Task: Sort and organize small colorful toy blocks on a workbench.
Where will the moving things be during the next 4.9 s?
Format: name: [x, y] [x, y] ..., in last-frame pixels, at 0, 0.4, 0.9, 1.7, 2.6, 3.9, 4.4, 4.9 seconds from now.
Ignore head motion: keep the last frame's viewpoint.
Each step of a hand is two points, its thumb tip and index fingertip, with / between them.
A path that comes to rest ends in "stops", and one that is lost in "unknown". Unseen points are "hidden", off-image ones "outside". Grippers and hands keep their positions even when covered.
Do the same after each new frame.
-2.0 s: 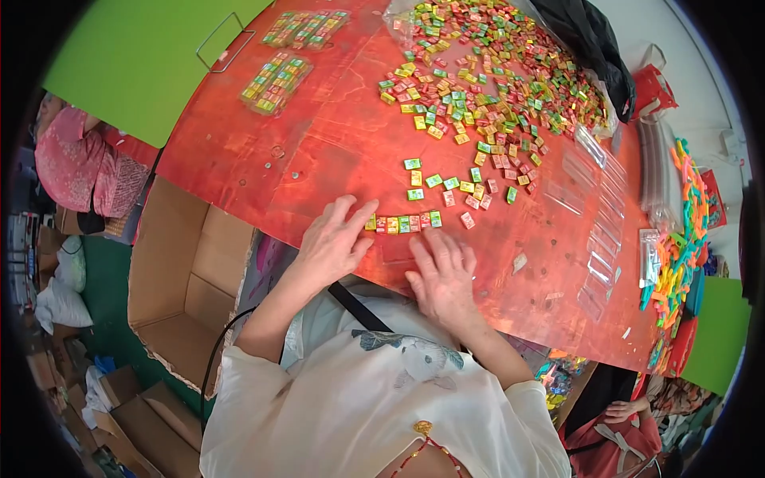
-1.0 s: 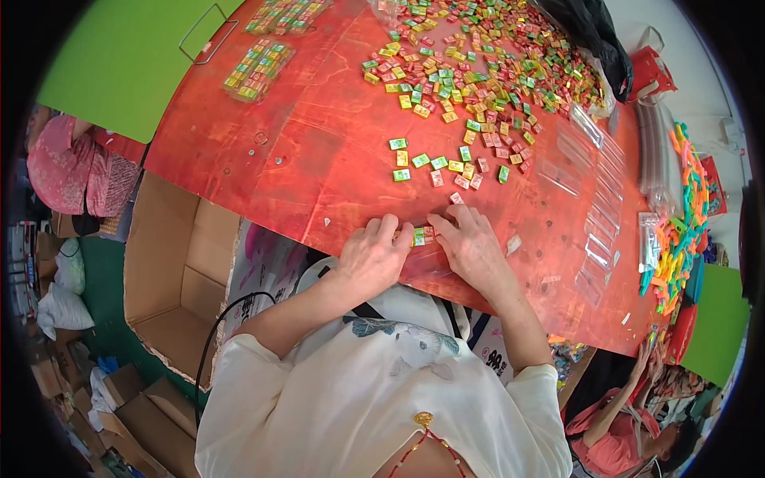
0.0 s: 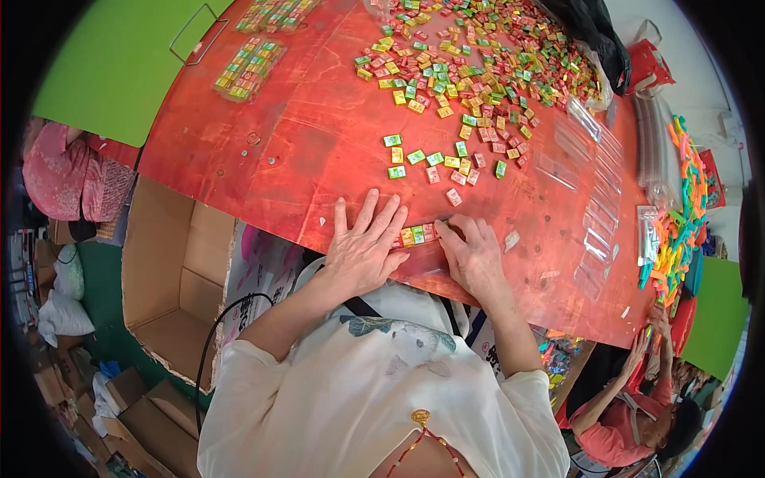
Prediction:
row of colorful toy blocks: [414, 235] [404, 232] [417, 222] [294, 110] [285, 81] stops
left hand: [402, 258]/[401, 209] [394, 251]/[390, 199] [393, 237]/[403, 205] [298, 132]/[297, 111] [405, 180]/[418, 159] [371, 165]/[372, 147] [385, 202]/[385, 171] [368, 210]/[366, 176]
right hand: [445, 242]/[440, 223] [434, 246]/[428, 226] [468, 239]/[470, 216] [453, 247]/[459, 223] [443, 201]/[451, 197] [427, 185]/[432, 174] [445, 202]/[452, 189] [410, 196]/[414, 190]

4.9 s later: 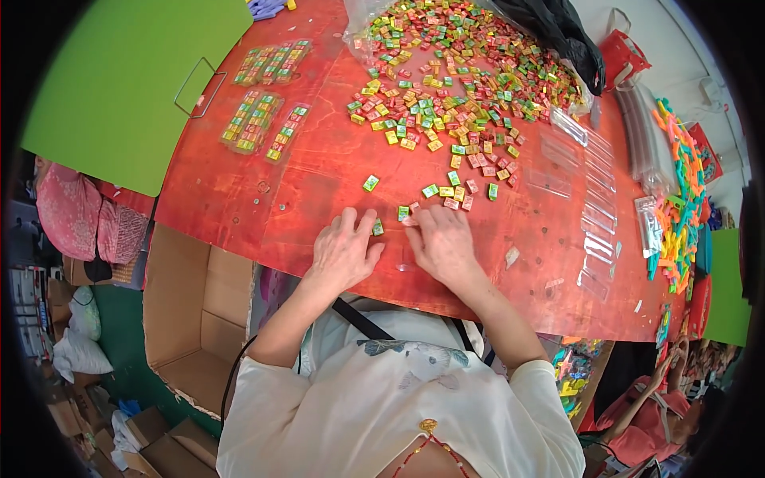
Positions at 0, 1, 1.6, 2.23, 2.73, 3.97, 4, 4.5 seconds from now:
right hand: [412, 228]/[415, 222] [460, 197]/[465, 181] [418, 225]/[416, 199] [417, 227]/[406, 203] [420, 227]/[421, 213] [432, 231]/[430, 207] [433, 225]/[431, 202] [448, 220]/[451, 210]

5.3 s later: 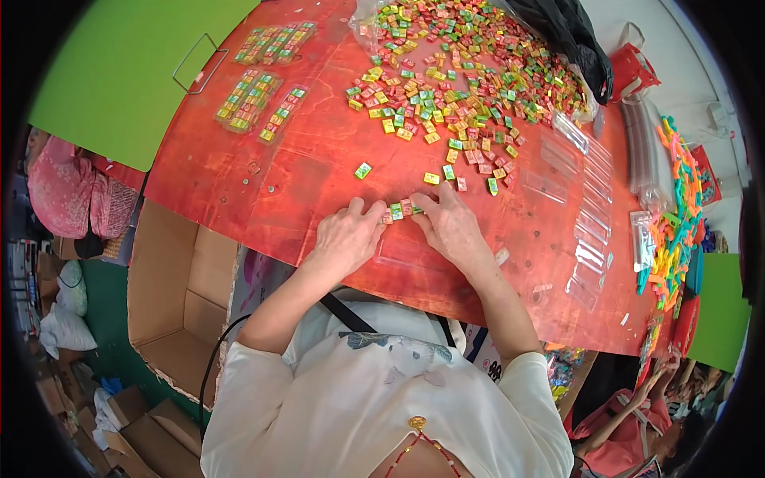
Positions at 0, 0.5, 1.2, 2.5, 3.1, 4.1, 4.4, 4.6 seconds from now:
row of green and pink toy blocks: [396, 212] [419, 259] [423, 261] [421, 261] [434, 266] [433, 235] [412, 215] [399, 202]
clear plastic tray: [406, 255] [419, 263] [424, 262] [426, 263] [435, 268] [419, 227] [414, 215] [401, 203]
left hand: [380, 228]/[378, 210] [403, 265]/[412, 244] [416, 288]/[428, 244] [419, 281]/[415, 233] [425, 280]/[434, 243] [440, 272]/[455, 236] [401, 234]/[415, 203] [391, 217]/[404, 192]
right hand: [417, 219]/[416, 199] [440, 277]/[449, 246] [449, 275]/[454, 264] [468, 267]/[472, 255] [457, 266]/[459, 253] [463, 249]/[464, 243] [460, 243]/[460, 235] [460, 241]/[460, 232]

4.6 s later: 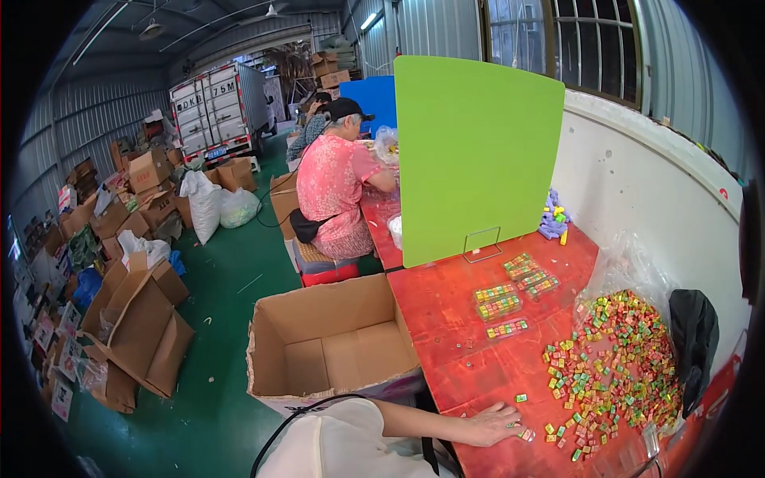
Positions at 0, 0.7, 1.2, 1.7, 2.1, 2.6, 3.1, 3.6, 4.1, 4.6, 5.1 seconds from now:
row of green and pink toy blocks: [518, 430] [518, 401] [533, 390] [518, 384] [506, 381] [490, 366] [513, 328] stops
clear plastic tray: [519, 431] [520, 401] [534, 390] [519, 384] [507, 381] [491, 366] [513, 329] stops
left hand: [503, 436]/[524, 428] [503, 408]/[518, 399] [521, 399]/[541, 385] [502, 394]/[524, 381] [493, 390]/[510, 376] [476, 373]/[490, 363] [501, 335]/[506, 326] [535, 382]/[548, 359] [520, 433]/[543, 410] [493, 411]/[514, 397] [500, 427]/[502, 415]
right hand: outside/[527, 477] outside outside/[522, 477] outside/[527, 476] outside outside outside [530, 470]/[542, 462] [536, 430]/[552, 412] outside [515, 438]/[524, 424]

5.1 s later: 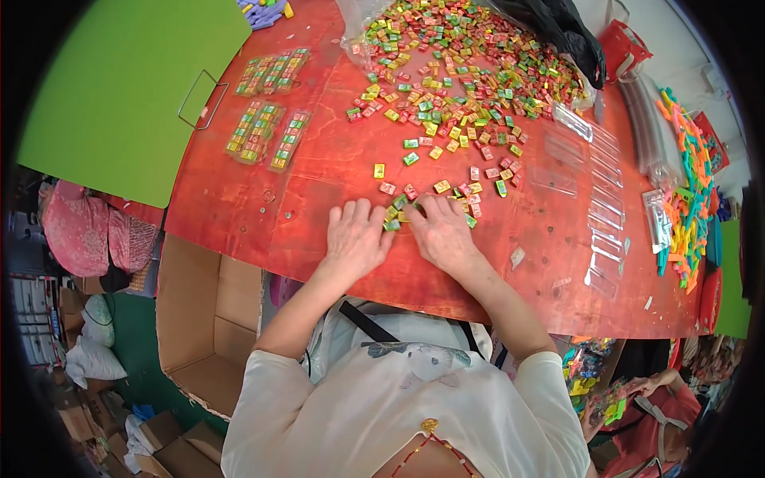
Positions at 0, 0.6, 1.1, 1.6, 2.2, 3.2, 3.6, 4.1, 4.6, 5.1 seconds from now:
row of yellow and green toy blocks: hidden hidden [369, 205] [368, 211] [381, 212] [392, 225] [397, 226] [404, 224] [396, 226] [396, 226]
left hand: [390, 231]/[379, 220] [368, 205]/[380, 181] [362, 216]/[362, 197] [367, 223]/[366, 201] [376, 225]/[376, 201] [391, 236]/[391, 215] [395, 239]/[393, 220] [394, 241]/[393, 210] [368, 240]/[364, 209] [384, 242]/[381, 209]
right hand: [417, 227]/[411, 207] [398, 222]/[400, 199] [386, 203]/[388, 190] [387, 210]/[384, 192] [401, 216]/[394, 200] [427, 232]/[429, 221] [425, 215]/[430, 203] [441, 223]/[447, 214] [559, 270]/[567, 258] [607, 266]/[623, 251]

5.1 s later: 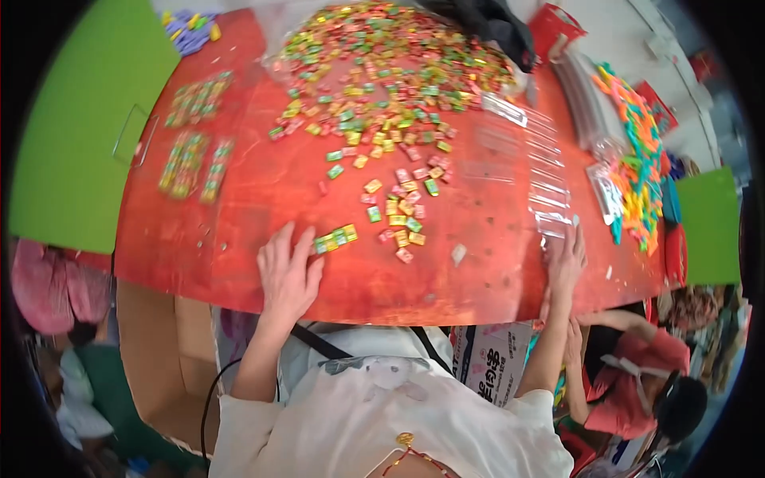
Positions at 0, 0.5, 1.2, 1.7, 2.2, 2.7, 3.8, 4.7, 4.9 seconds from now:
row of yellow and green toy blocks: [332, 240] [332, 240] [332, 240] [332, 240] [332, 240] [325, 243] [322, 236] [317, 286] [321, 283]
bunch of clear plastic trays: [555, 233] [481, 261] [474, 272] [368, 279] [364, 297] stops
left hand: [317, 261]/[308, 229] [321, 264]/[312, 228] [432, 214]/[439, 183] [303, 236]/[303, 195] [308, 266]/[300, 225] [320, 262]/[309, 226] [317, 250]/[312, 233] [317, 303]/[299, 276] [336, 306]/[308, 270]
right hand: [555, 243]/[569, 226] [470, 283]/[478, 257] [466, 297]/[474, 272] [366, 314]/[364, 282] [367, 192]/[365, 180] [364, 228]/[353, 215] [350, 230]/[338, 218] [355, 264]/[344, 253] [353, 268]/[345, 264]

